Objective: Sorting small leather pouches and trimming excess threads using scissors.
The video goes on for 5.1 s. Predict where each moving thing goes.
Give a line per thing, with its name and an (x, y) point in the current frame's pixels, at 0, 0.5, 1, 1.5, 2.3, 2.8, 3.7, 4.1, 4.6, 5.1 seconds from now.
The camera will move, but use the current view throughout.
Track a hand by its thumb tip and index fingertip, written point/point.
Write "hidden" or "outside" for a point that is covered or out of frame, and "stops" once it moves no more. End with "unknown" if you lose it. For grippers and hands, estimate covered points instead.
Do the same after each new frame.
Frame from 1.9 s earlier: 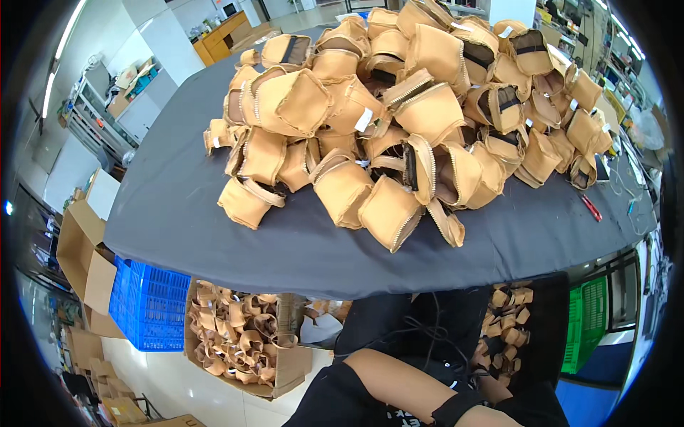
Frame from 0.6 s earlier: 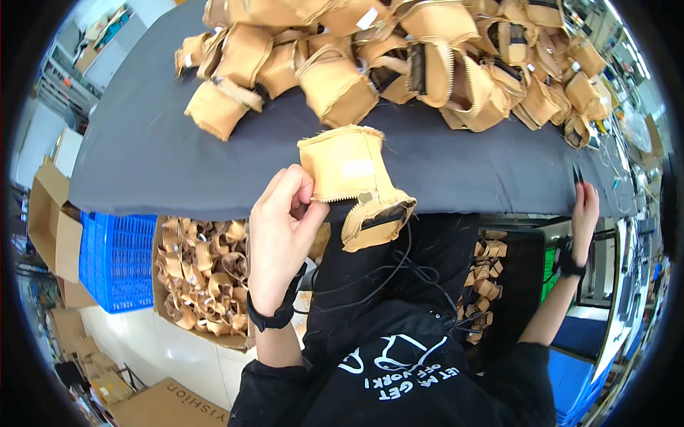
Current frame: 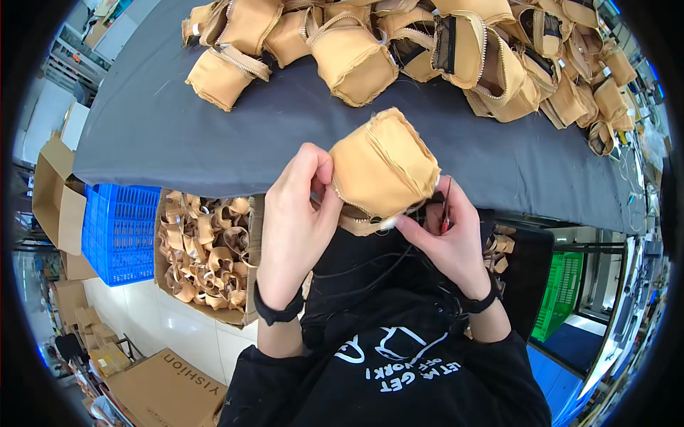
tan zippered pouch: (383, 169) (379, 124) (400, 134) (403, 142) (414, 94) (418, 88) (392, 152) (388, 161) (383, 150) (374, 147)
red-handled thread snips: (446, 211) (472, 170) (476, 180) (503, 176) (479, 182) (476, 180) (437, 189) (468, 181) (470, 142) (439, 139)
left hand: (338, 187)/(325, 182) (365, 149)/(351, 143) (422, 180)/(470, 131) (421, 164)/(452, 157) (452, 162)/(459, 155) (455, 161)/(459, 152) (430, 110)/(440, 83) (446, 111)/(431, 100) (441, 92)/(429, 78) (342, 101)/(310, 103)
right hand: (399, 222)/(420, 184) (445, 163)/(448, 118) (455, 177)/(462, 140) (505, 170)/(512, 139) (482, 188)/(487, 170) (477, 188)/(486, 172) (451, 192)/(461, 175) (483, 179)/(481, 158) (482, 150)/(490, 122) (418, 138)/(430, 124)

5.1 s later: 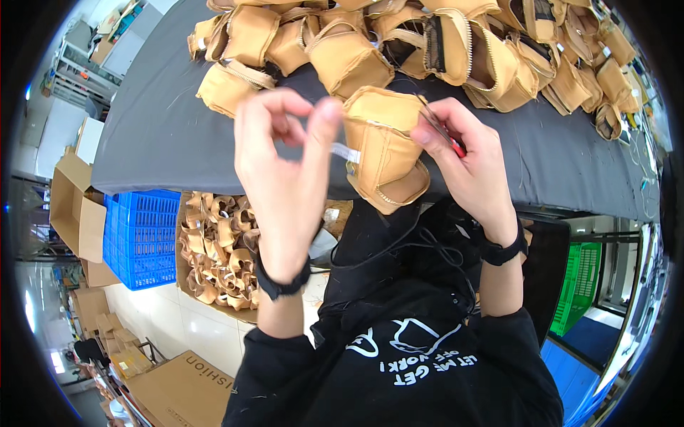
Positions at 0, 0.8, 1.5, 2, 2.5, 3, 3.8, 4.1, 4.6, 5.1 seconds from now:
tan zippered pouch: (385, 144) (400, 151) (421, 162) (423, 147) (426, 140) (425, 136) (421, 146) (403, 161) (393, 151) (395, 155)
red-handled thread snips: (445, 132) (467, 154) (486, 177) (478, 180) (472, 175) (470, 170) (479, 169) (466, 185) (451, 179) (458, 190)
left hand: (332, 106)/(303, 111) (400, 146)/(387, 125) (409, 148)/(394, 143) (418, 156)/(406, 152) (427, 156)/(413, 153) (427, 156)/(409, 153) (414, 162)/(397, 159) (363, 167)/(355, 164) (353, 175)/(375, 165) (370, 197)/(380, 175)
right hand: (409, 133)/(422, 119) (438, 145)/(435, 155) (465, 182)/(487, 145) (452, 185)/(477, 153) (459, 184)/(471, 158) (457, 177)/(470, 148) (452, 174)/(477, 146) (424, 187)/(440, 164) (413, 185)/(423, 160) (420, 194)/(430, 169)

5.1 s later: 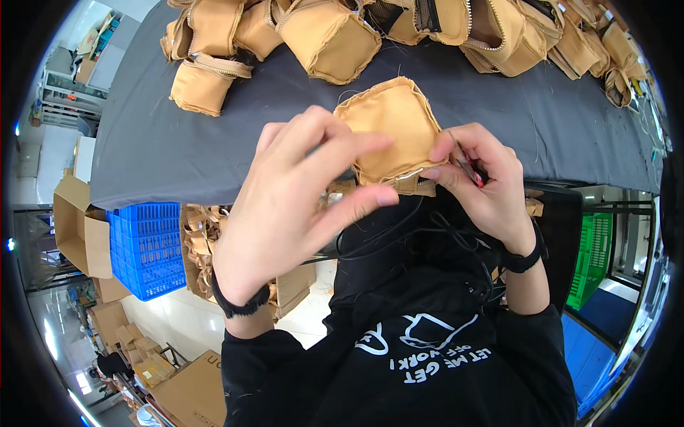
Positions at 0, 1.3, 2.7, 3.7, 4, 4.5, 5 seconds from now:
red-handled thread snips: (469, 169) (479, 153) (477, 155) (453, 159) (453, 166) stops
left hand: (367, 186)/(376, 159) (392, 178)/(387, 167) (403, 167)/(387, 161) (379, 198)/(370, 169) (376, 188)/(365, 180) (389, 186)/(373, 180) (388, 183)/(378, 179)
right hand: (426, 177)/(435, 147) (473, 178)/(478, 147) (467, 176)/(476, 143) (445, 179)/(456, 147) (443, 189)/(456, 154) stops

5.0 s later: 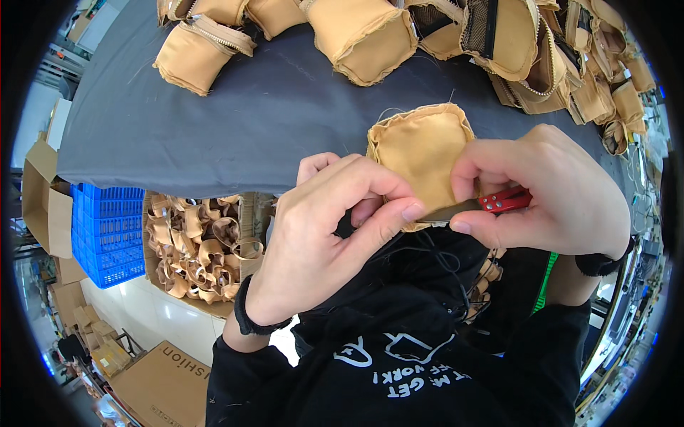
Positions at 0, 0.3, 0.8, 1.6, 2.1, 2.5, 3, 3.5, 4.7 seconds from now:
tan zippered pouch: (421, 158) (410, 156) (409, 178) (407, 185) (401, 189) (403, 180) (406, 181) (408, 177) (405, 172)
red-handled thread snips: (481, 204) (477, 187) (479, 193) (480, 203) (476, 209) (478, 202) (481, 198) (480, 197) (479, 206)
left hand: (410, 211)/(402, 205) (397, 247)/(390, 196) (380, 291)/(362, 273) (390, 280)/(390, 265) (387, 263)/(385, 258) (373, 242)/(379, 243) (381, 248)/(377, 240) (377, 236)/(391, 240) (381, 232)/(395, 232)
right hand: (467, 228)/(485, 196) (464, 218)/(479, 174) (439, 203)/(463, 171) (431, 228)/(455, 171) (424, 239)/(444, 180) (429, 229)/(450, 167) (434, 224)/(455, 165) (436, 220)/(454, 155) (469, 234)/(473, 202)

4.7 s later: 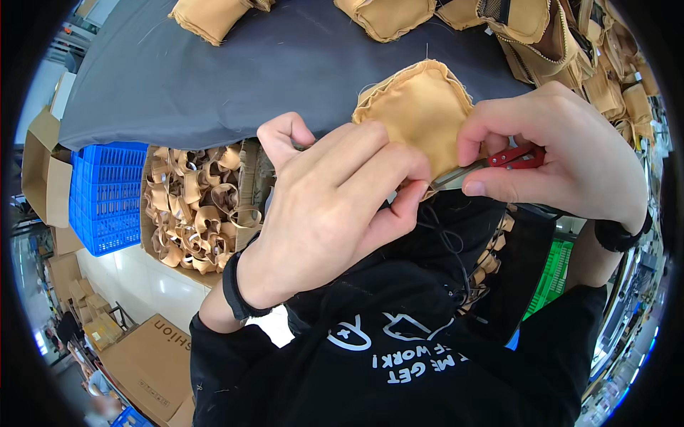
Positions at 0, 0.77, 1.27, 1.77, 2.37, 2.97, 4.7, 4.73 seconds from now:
tan zippered pouch: (419, 120) (419, 117) (419, 115) (421, 117) (416, 129) (406, 118) (436, 153) (434, 151)
red-handled thread snips: (494, 162) (496, 157) (493, 157) (505, 165) (491, 170) (480, 156) (529, 130) (529, 129)
left hand: (390, 184)/(406, 181) (394, 183)/(407, 179) (396, 183)/(408, 179) (399, 180)/(410, 173) (344, 93)/(340, 91) (277, 106)/(291, 109) (467, 124)/(476, 79) (470, 119)/(479, 74)
right hand: (483, 190)/(488, 158) (483, 189)/(487, 154) (480, 183)/(486, 155) (495, 195)/(494, 159) (479, 203)/(479, 160) (451, 173)/(470, 140) (483, 159)/(472, 105) (478, 160)/(470, 106)

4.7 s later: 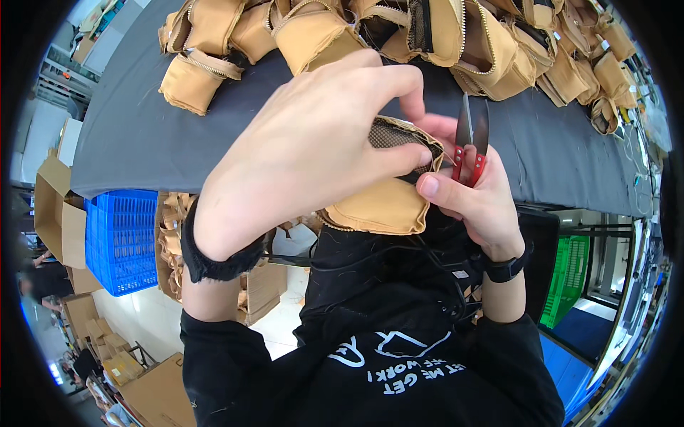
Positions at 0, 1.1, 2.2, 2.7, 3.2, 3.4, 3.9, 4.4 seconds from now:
tan zippered pouch: (383, 186) (387, 164) (392, 162) (390, 166) (391, 163) (373, 162) (384, 181) (382, 190)
red-handled thread snips: (470, 145) (466, 118) (458, 95) (454, 100) (459, 93) (467, 86) (461, 121) (500, 206)
left hand: (405, 152)/(407, 110) (406, 88)/(392, 86) (408, 80)/(390, 81) (402, 76)/(383, 79) (400, 71)/(383, 75) (330, 33)/(343, 57) (380, 140)/(377, 125) (373, 161)/(370, 141)
right hand: (418, 187)/(414, 137) (457, 136)/(458, 94) (462, 112)/(452, 83) (456, 121)/(445, 86) (454, 110)/(442, 77) (455, 101)/(452, 62) (420, 133)/(406, 129) (514, 241)/(504, 142)

